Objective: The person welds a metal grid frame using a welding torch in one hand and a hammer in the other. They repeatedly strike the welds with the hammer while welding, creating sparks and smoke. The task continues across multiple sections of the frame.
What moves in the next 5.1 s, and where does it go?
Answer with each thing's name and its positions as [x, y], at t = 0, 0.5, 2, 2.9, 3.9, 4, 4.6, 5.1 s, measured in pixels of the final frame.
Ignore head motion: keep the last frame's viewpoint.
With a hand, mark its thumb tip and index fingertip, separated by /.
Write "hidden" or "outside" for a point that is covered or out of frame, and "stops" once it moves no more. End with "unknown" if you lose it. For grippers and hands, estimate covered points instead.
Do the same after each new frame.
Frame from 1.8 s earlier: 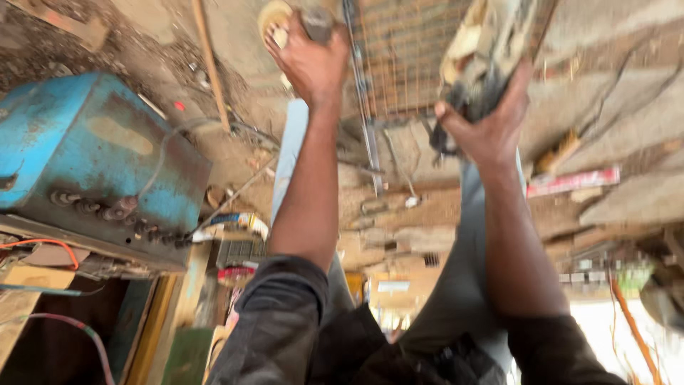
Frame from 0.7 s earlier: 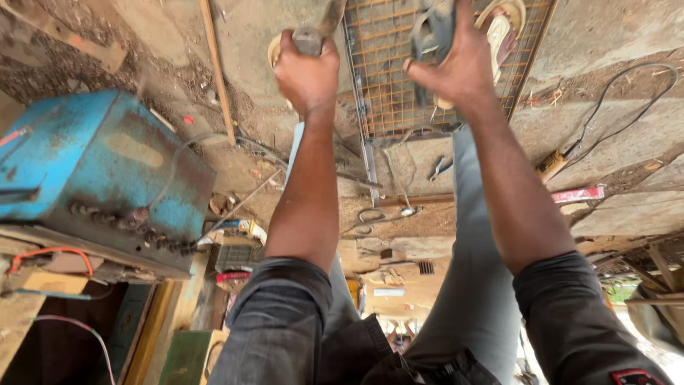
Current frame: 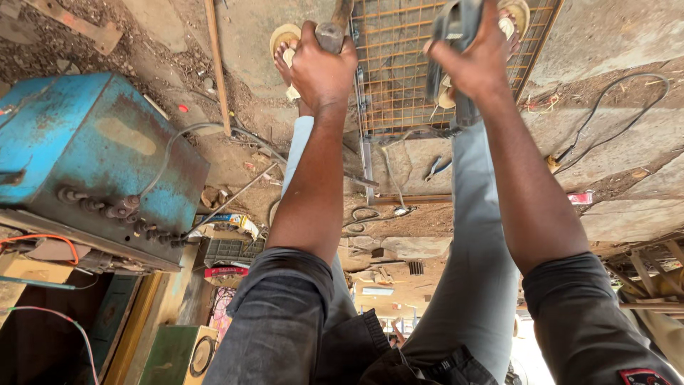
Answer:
hammer: [333, 29] [346, 26] [345, 34] [345, 38] [344, 31] [343, 31] [348, 23] [340, 26]
welding electrode holder: [457, 27] [430, 15] outside outside outside outside [478, 75] [491, 94]
left hand: [343, 39]/[314, 25] [352, 54]/[330, 27] [355, 57]/[333, 35] [357, 56]/[334, 37] [355, 51]/[333, 32] [355, 54]/[333, 33] [351, 52]/[331, 22] [347, 47]/[329, 32]
right hand: [438, 46]/outside [428, 67]/[452, 5] [428, 55]/[459, 1] [424, 49]/[454, 3] [419, 48]/outside [418, 47]/outside [436, 108]/[483, 68] [444, 119]/[503, 86]

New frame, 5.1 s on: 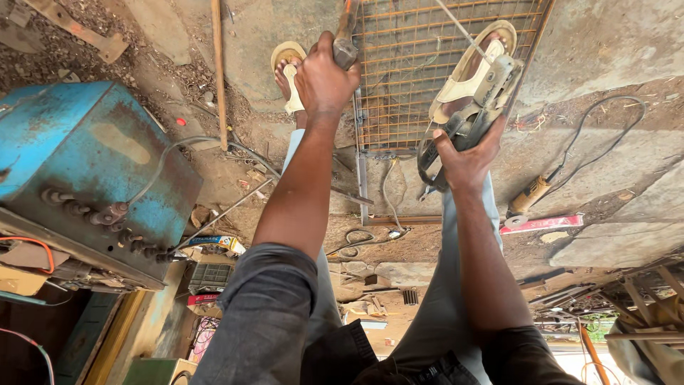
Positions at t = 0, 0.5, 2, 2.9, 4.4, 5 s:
hammer: [345, 43] [358, 29] [363, 36] [366, 32] [420, 36] [413, 37]
welding electrode holder: [483, 109] [473, 97] [446, 80] [447, 76] [475, 86] [481, 88]
left hand: [350, 62]/[334, 47] [367, 39]/[344, 21] [369, 48]/[351, 19] [370, 44]/[353, 15] [422, 49]/[408, 19] [416, 43]/[403, 17]
right hand: [440, 131]/[494, 102] [431, 119]/[488, 93] [411, 98]/[449, 78] [412, 94]/[453, 72] [444, 95]/[488, 79] [450, 92]/[494, 80]

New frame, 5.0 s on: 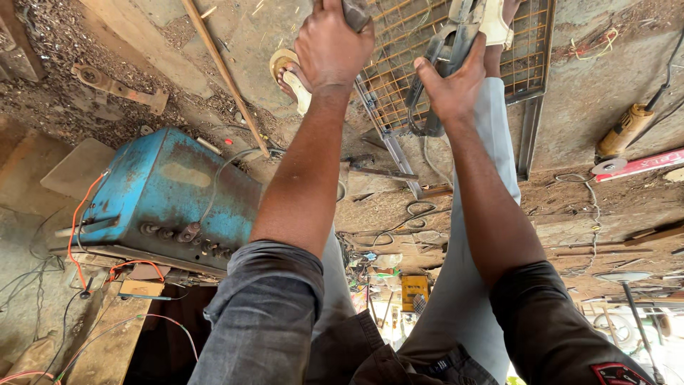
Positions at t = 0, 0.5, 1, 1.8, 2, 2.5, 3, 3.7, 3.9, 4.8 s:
hammer: [355, 15] [356, 13] [355, 12] [355, 15] [355, 15] [370, 8] outside outside stops
welding electrode holder: [457, 41] [457, 37] [458, 36] [457, 36] [457, 48] [511, 50] [501, 28] [508, 21] stops
left hand: [362, 20]/[335, 1] [364, 19]/[337, 6] [366, 22]/[335, 3] [360, 18]/[336, 5] [363, 21]/[337, 11] [382, 10]/outside outside [432, 1]/outside [433, 4]/outside outside
right hand: [420, 58]/[473, 24] [421, 57]/[469, 21] [420, 55]/[471, 21] [424, 50]/[464, 18] [422, 67]/[480, 38] [474, 58]/[539, 36] [463, 38]/[524, 10] [471, 32]/[518, 2] [475, 30]/[512, 8] [472, 32]/[510, 5]

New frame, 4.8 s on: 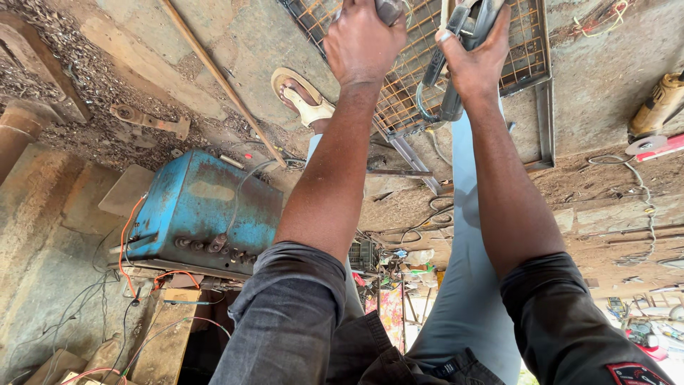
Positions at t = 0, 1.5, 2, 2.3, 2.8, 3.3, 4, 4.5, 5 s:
hammer: [389, 10] hidden hidden hidden outside outside outside outside outside
welding electrode holder: [477, 21] [522, 15] [540, 12] [535, 7] outside outside outside stops
right hand: [443, 36]/[480, 2] [489, 11]/outside [500, 8]/outside [492, 20]/[576, 3] [490, 22]/outside [488, 11]/outside [491, 1]/outside outside outside

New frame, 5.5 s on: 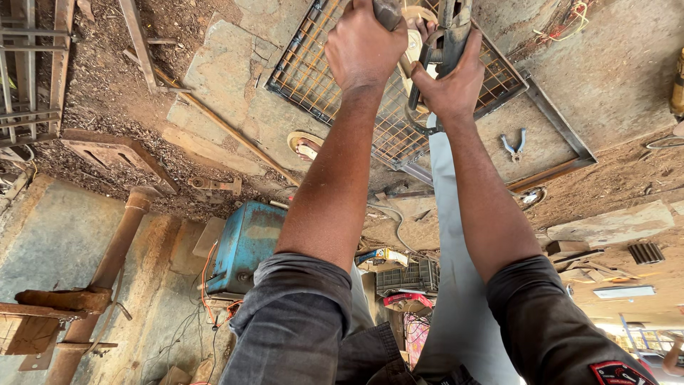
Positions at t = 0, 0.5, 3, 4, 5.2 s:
welding electrode holder: [454, 34] [441, 31] [535, 136] [546, 144] [526, 111]
left hand: [397, 16]/[366, 6] [396, 19]/[368, 8] [401, 35]/[378, 40] [422, 65]/[398, 64] [480, 70]/[454, 78]
right hand: [415, 60]/[455, 26] [407, 67]/[448, 37] [487, 156]/[554, 139] [512, 168]/[560, 138] [500, 134]/[540, 105]

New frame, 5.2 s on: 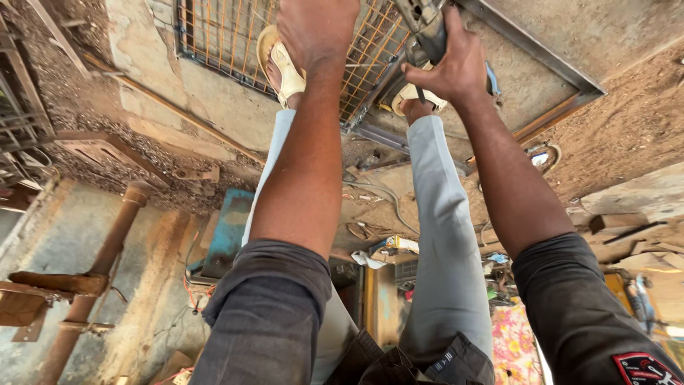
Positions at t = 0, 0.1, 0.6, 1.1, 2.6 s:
welding electrode holder: [427, 27] [420, 22] [406, 32] stops
right hand: [409, 64]/[439, 14] [402, 64]/[435, 9] [391, 69]/[420, 23] [390, 70]/[420, 21] [391, 60]/[414, 19]

